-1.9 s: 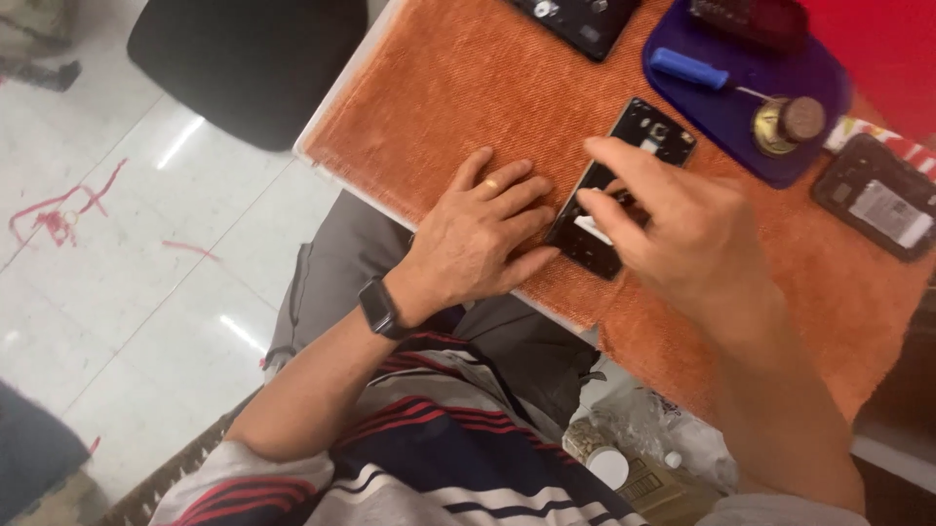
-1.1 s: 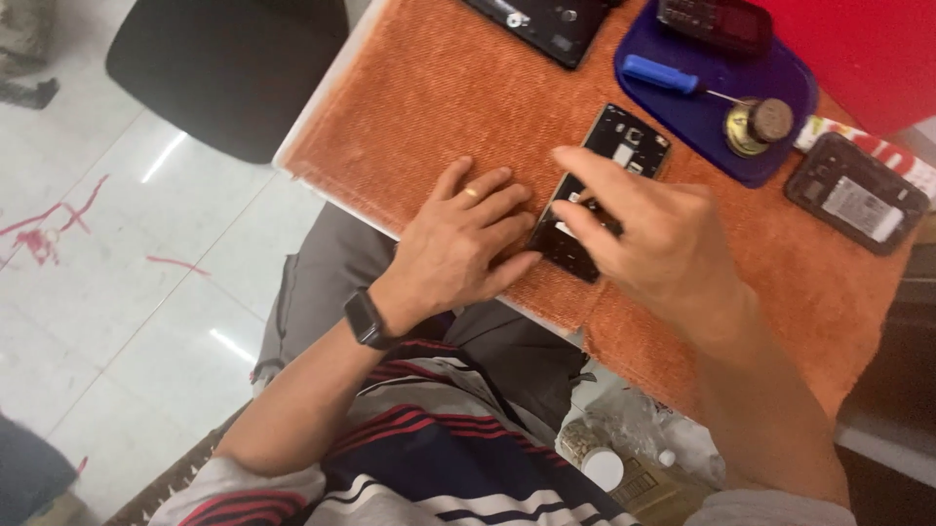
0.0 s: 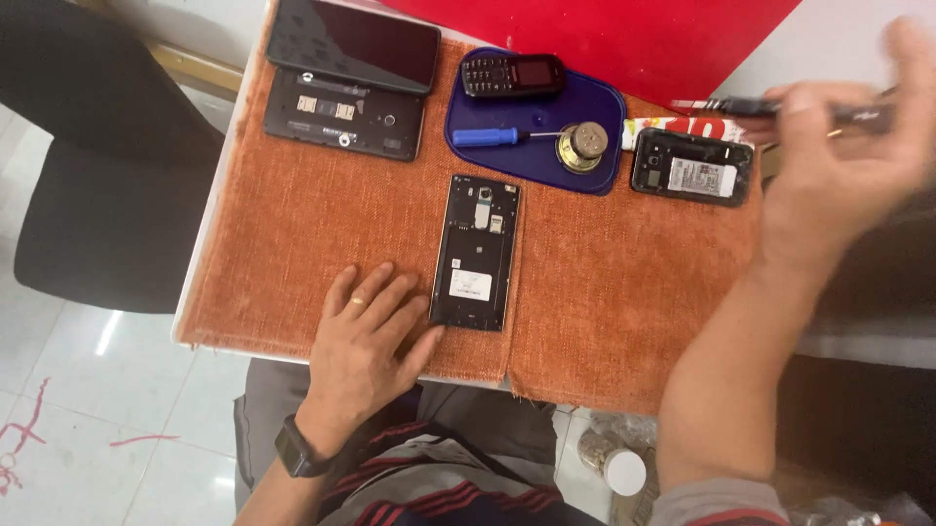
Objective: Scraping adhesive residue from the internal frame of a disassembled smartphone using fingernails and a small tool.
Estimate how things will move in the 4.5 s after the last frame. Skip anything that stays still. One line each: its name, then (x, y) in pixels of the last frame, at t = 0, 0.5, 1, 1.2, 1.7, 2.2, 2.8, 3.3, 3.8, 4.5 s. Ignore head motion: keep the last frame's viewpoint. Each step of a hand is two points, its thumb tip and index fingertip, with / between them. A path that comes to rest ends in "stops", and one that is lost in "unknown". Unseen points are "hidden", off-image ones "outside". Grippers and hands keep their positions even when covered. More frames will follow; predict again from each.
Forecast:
black precision screwdriver: (782, 110) (677, 129) (664, 130) (666, 130) (679, 143) (587, 240) (536, 273) (520, 278) (520, 278) (515, 283)
right hand: (801, 89)/(899, 31) (677, 110)/(717, 52) (663, 113)/(698, 57) (663, 113)/(697, 58) (709, 128)/(700, 130) (594, 223)/(603, 164) (540, 257)/(539, 205) (525, 262)/(527, 222) (524, 263)/(527, 222) (517, 267)/(516, 230)

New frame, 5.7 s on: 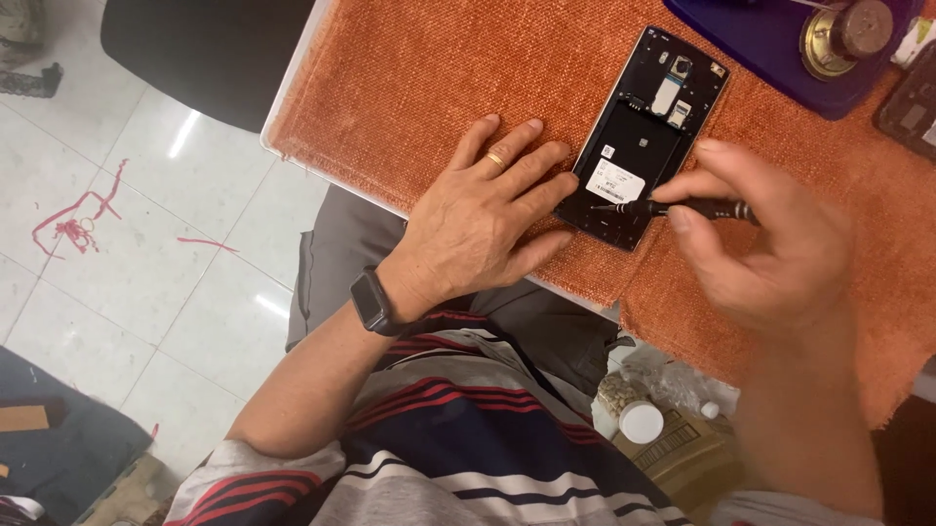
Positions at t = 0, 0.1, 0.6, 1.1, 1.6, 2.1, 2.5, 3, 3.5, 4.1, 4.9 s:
black precision screwdriver: (680, 209) (672, 199) (650, 191) hidden hidden hidden hidden hidden hidden hidden hidden
left hand: (574, 237)/(575, 179) (571, 234)/(568, 178) (568, 232)/(559, 181) (567, 229)/(557, 181) (566, 226)/(578, 171) (585, 242)/(591, 176) (558, 222)/(550, 172) (582, 236)/(589, 210) (650, 207)/(650, 191) (662, 222)/(650, 217) (521, 182)/(529, 172)
right hand: (673, 197)/(703, 145) (658, 182)/(655, 145) (616, 173)/(606, 150) (605, 187)/(596, 169) (616, 185)/(603, 166) (620, 201)/(561, 194) (633, 195)/(576, 162) (647, 173)/(598, 157) (652, 180)/(625, 184) (640, 183)/(629, 194) (614, 204)/(601, 169)

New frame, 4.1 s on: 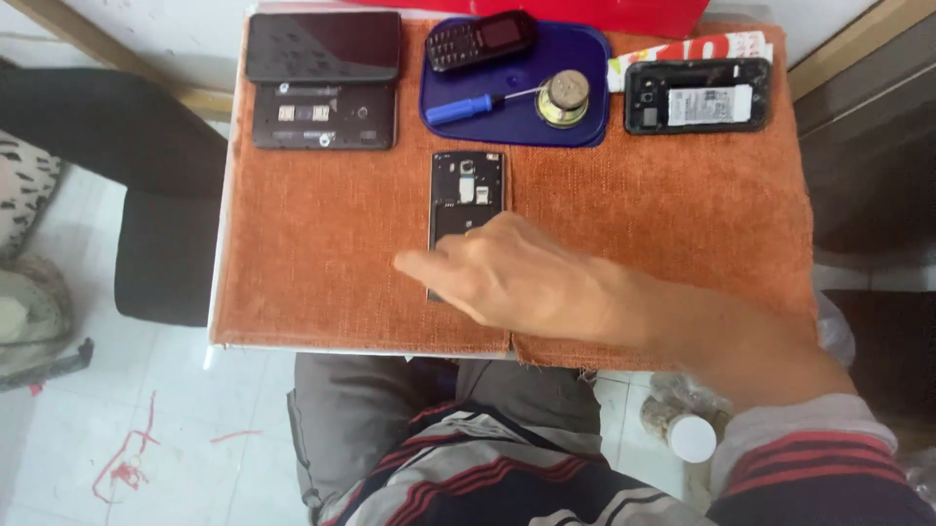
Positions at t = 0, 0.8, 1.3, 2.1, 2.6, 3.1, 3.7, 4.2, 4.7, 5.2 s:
left hand: (471, 284)/(473, 281) (384, 291)/(388, 282) (387, 291)/(390, 286) (449, 314)/(422, 264) (461, 325)/(423, 256) (457, 319)/(424, 264) (456, 320)/(425, 261) (444, 312)/(419, 264) stops
right hand: (445, 264)/(433, 277) (428, 287)/(404, 269) (432, 293)/(394, 281) (432, 291)/(409, 289) (433, 296)/(402, 298) (448, 284)/(448, 269) (447, 276)/(437, 259) (447, 300)/(406, 291) (454, 295)/(395, 307) (436, 295)/(396, 295)

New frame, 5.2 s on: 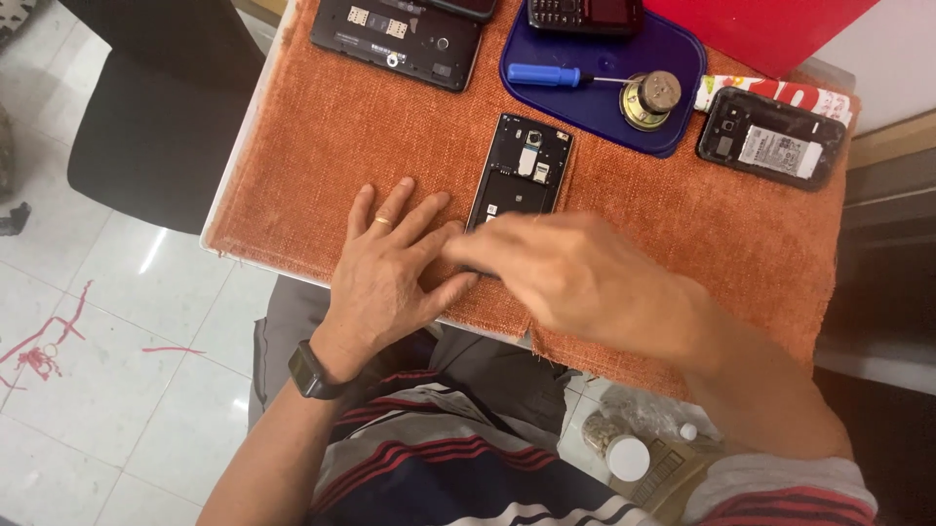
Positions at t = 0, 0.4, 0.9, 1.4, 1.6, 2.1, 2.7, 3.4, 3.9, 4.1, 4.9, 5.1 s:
left hand: (475, 275)/(459, 224) (475, 276)/(459, 226) (476, 278)/(461, 223) (486, 294)/(472, 218) (481, 285)/(463, 225) (476, 273)/(459, 228) (472, 272)/(461, 227) (470, 269)/(458, 229) (466, 270)/(458, 230) (475, 271)/(456, 227) stops
right hand: (490, 257)/(452, 246) (491, 260)/(483, 249) (505, 270)/(450, 249) (508, 264)/(452, 247) (481, 247)/(466, 230) (480, 254)/(457, 234) (498, 253)/(459, 242) (509, 278)/(454, 253) (514, 285)/(439, 267) (498, 250)/(450, 241) (485, 248)/(459, 242) (485, 245)/(475, 220)

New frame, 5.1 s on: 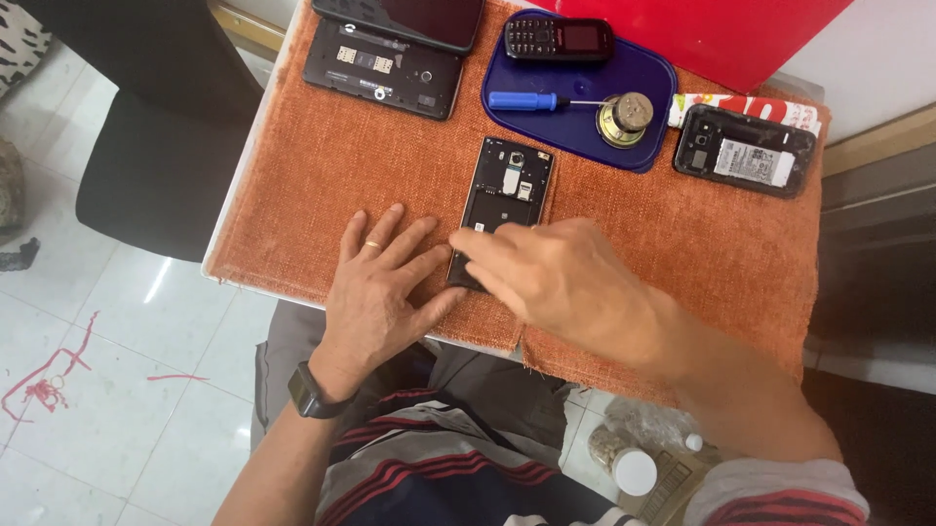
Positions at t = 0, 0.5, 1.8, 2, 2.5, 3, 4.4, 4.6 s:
right hand: (469, 263)/(458, 239) (473, 268)/(446, 241) (486, 271)/(432, 263) (467, 252)/(454, 248) (462, 264)/(452, 251) (472, 272)/(446, 256) (470, 282)/(426, 268) (470, 259)/(444, 251)

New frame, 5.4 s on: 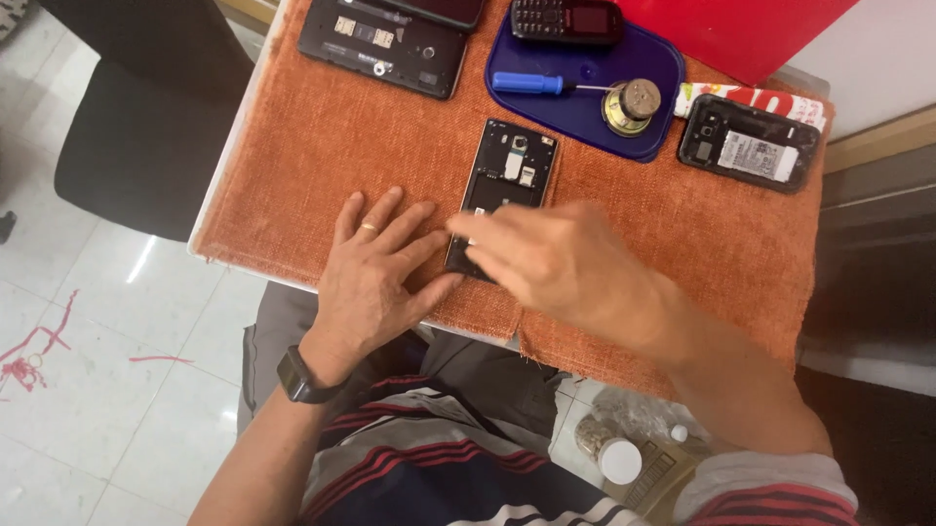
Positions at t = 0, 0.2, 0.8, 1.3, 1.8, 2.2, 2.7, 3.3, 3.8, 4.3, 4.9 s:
right hand: (471, 234)/(458, 232) (488, 269)/(431, 243) (485, 242)/(436, 215) (468, 250)/(446, 204) (474, 243)/(438, 218) (477, 234)/(449, 199) (489, 259)/(453, 208) (467, 253)/(431, 217) (475, 254)/(430, 237) (463, 247)/(432, 222) (463, 240)/(439, 234)

